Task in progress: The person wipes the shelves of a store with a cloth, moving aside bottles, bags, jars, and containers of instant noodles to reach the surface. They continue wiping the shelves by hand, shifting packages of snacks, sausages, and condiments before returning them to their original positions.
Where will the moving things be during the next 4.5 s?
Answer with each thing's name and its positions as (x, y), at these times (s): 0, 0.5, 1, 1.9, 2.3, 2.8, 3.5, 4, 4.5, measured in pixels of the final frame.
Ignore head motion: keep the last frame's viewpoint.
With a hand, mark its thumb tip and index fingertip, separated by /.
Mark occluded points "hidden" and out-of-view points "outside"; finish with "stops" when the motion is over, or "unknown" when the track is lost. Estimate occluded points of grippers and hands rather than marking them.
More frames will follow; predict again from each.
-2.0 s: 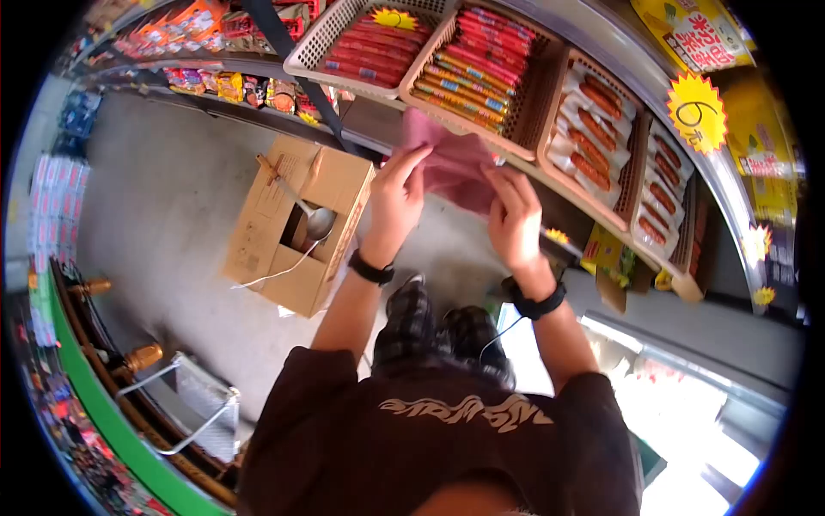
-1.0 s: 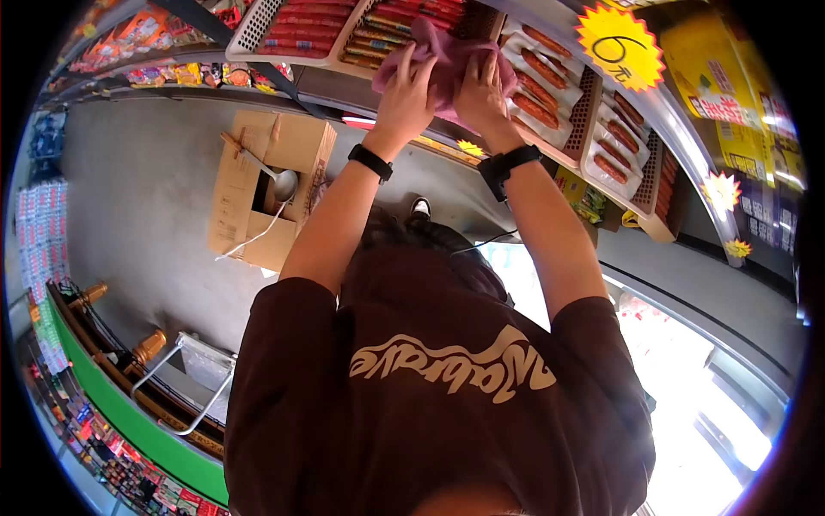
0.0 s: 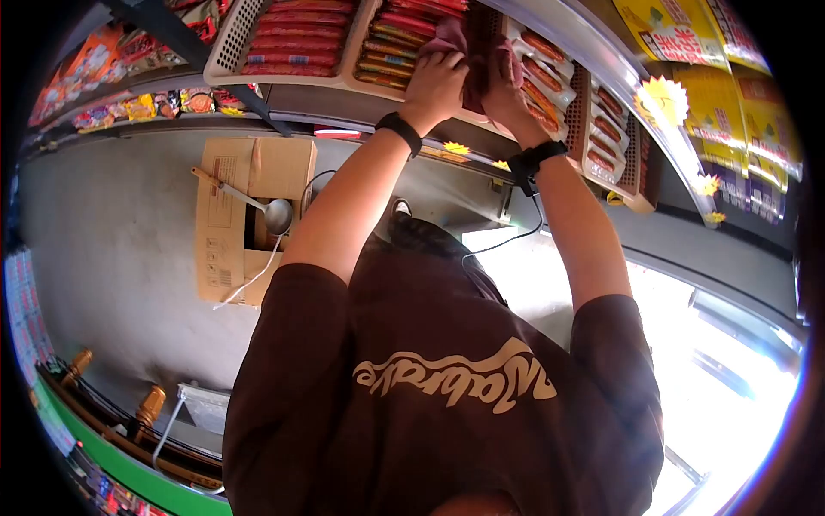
pink cleaning cloth: (472, 64) (511, 107) (586, 148) (574, 124) (586, 142) (547, 142) (383, 86) (364, 72) (359, 57)
left hand: (460, 80)/(465, 64) (505, 123)/(508, 115) (570, 168)/(578, 150) (573, 145)/(569, 122) (571, 137)/(565, 120) (545, 139)/(540, 123) (353, 79)/(353, 64) (340, 83)/(329, 59) (353, 87)/(350, 58)
right hand: (478, 78)/(494, 44) (511, 123)/(518, 107) (574, 157)/(590, 137) (564, 113)/(572, 89) (578, 157)/(583, 143) (556, 147)/(558, 138) (404, 124)/(401, 86) (355, 111)/(351, 71) (370, 86)/(361, 53)

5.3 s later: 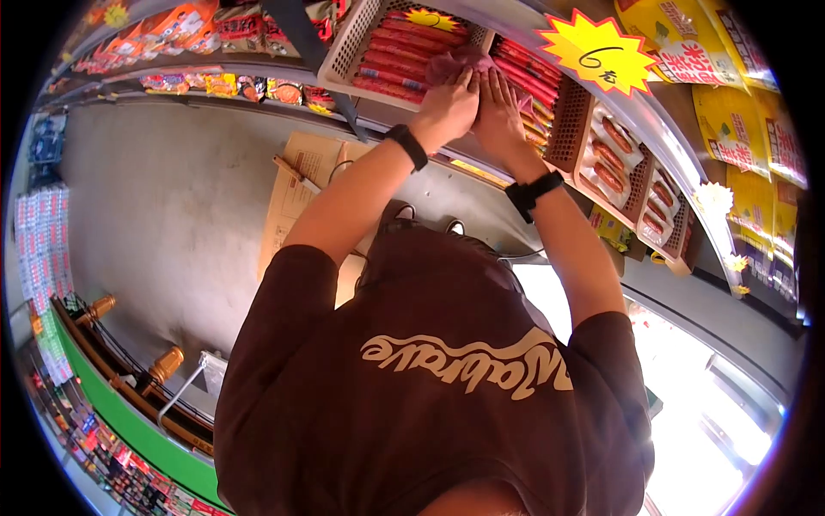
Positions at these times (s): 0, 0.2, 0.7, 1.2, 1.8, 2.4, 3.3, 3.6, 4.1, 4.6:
pink cleaning cloth: (472, 70) (487, 54) (502, 80) (648, 194) (676, 222) (672, 230) (662, 244) (639, 219) (520, 148) (396, 96)
left hand: (468, 97)/(475, 71) (480, 69)/(483, 52) (503, 60)/(508, 43) (644, 183)/(648, 172) (670, 239)/(681, 227) (671, 200)/(669, 188) (655, 242)/(656, 239) (625, 220)/(625, 216) (479, 136)/(476, 128) (374, 102)/(373, 84)
right hand: (471, 104)/(479, 67) (477, 75)/(486, 44) (521, 69)/(523, 56) (662, 212)/(668, 195) (674, 227)/(688, 221) (682, 201)/(683, 189) (657, 254)/(662, 247) (619, 234)/(638, 213) (490, 174)/(502, 137) (382, 121)/(369, 90)

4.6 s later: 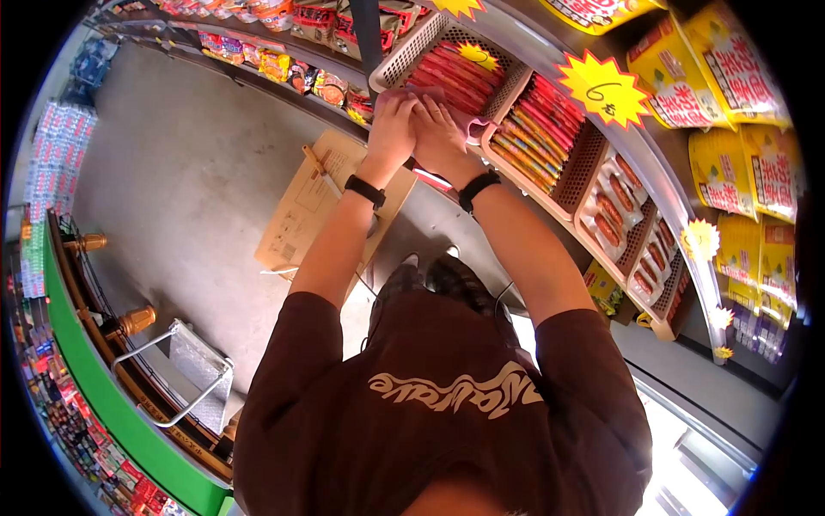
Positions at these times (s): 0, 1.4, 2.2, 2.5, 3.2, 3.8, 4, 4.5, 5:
pink cleaning cloth: (432, 111) (512, 114) (500, 108) (501, 150) (548, 207) (579, 243) (566, 241) (549, 227) (370, 278)
left hand: (412, 111)/(416, 95) (481, 117)/(478, 109) (472, 114)/(465, 94) (482, 137)/(463, 112) (540, 204)/(551, 179) (566, 232)/(580, 212) (548, 222)/(565, 204) (519, 213)/(545, 193) (320, 264)/(329, 253)
right hand: (414, 131)/(410, 101) (490, 110)/(509, 89) (482, 129)/(480, 123) (487, 175)/(488, 168) (568, 213)/(571, 200) (593, 249)/(606, 234) (583, 241)/(596, 223) (570, 225)/(583, 213) (427, 270)/(441, 266)

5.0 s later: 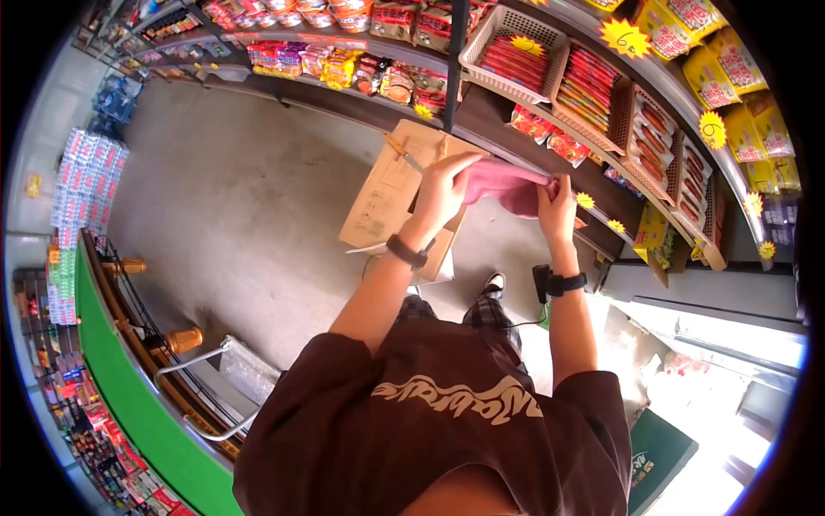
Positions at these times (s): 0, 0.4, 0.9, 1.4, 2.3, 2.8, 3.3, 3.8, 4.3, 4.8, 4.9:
pink cleaning cloth: (504, 184) (437, 197) (289, 166) (211, 157) (302, 19) (306, 28) (301, 28) (279, 27) (257, 28) (235, 30) (230, 30)
left hand: (469, 166)/(481, 151) (385, 180)/(386, 167) (248, 157)/(251, 151) (189, 137)/(193, 135) (278, 23)/(278, 22) (286, 22)/(287, 24) (292, 39)/(298, 28) (271, 34)/(276, 27) (251, 33)/(254, 28) (231, 34)/(234, 29) (228, 34)/(231, 29)
right hand: (543, 181)/(553, 176) (493, 184)/(496, 167) (335, 152)/(334, 141) (234, 141)/(241, 130) (326, 24)/(332, 21) (331, 28)/(338, 32) (301, 39)/(307, 27) (277, 39)/(280, 29) (255, 41)/(261, 29) (227, 36)/(238, 28) (223, 37)/(234, 29)

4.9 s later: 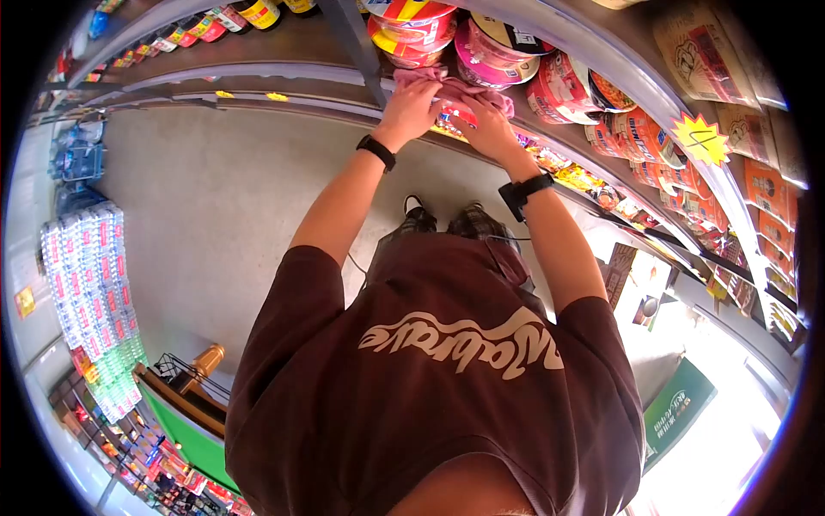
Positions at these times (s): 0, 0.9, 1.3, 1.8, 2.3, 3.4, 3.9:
pink cleaning cloth: (454, 93) (428, 86) (318, 59) (319, 46) (343, 31) (208, 54) (182, 60)
left hand: (443, 99)/(440, 82) (400, 89)/(403, 76) (300, 63)/(293, 46) (307, 57)/(315, 42) (328, 45)/(342, 43) (202, 61)/(209, 53) (178, 64)/(184, 59)
right hand: (451, 116)/(464, 93) (450, 103)/(449, 89) (338, 96)/(336, 71) (316, 64)/(336, 52) (341, 51)/(353, 43) (216, 61)/(213, 53) (190, 68)/(188, 63)

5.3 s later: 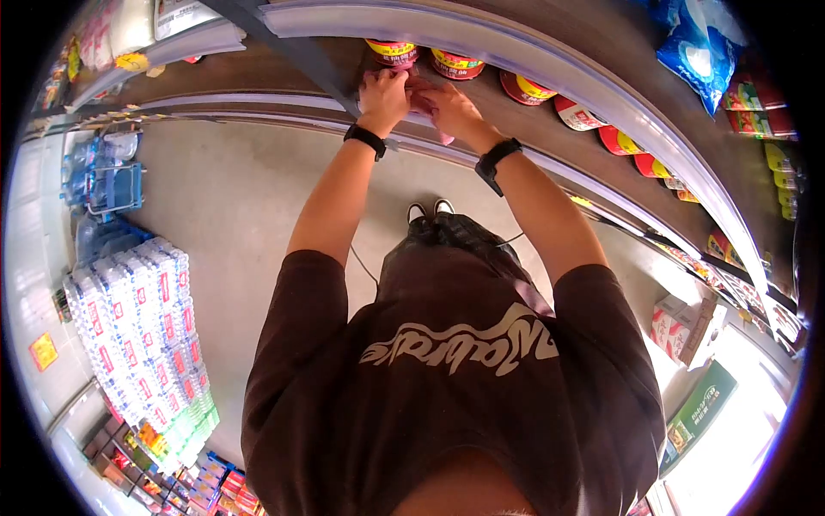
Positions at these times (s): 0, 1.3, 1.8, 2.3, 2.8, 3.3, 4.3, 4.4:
pink cleaning cloth: (415, 101) (454, 114) (426, 99) (426, 104) outside outside (718, 175) (721, 175)
left hand: (405, 85)/(403, 76) (442, 127)/(447, 102) (414, 120)/(416, 84) (403, 107)/(412, 94) outside (379, 7)/outside (702, 201)/(725, 148) (708, 203)/(727, 146)
right hand: (436, 122)/(422, 95) (477, 136)/(479, 113) (453, 131)/(455, 111) (453, 129)/(444, 112) (448, 15)/outside (395, 21)/outside (718, 183)/(717, 147) (723, 180)/(723, 147)

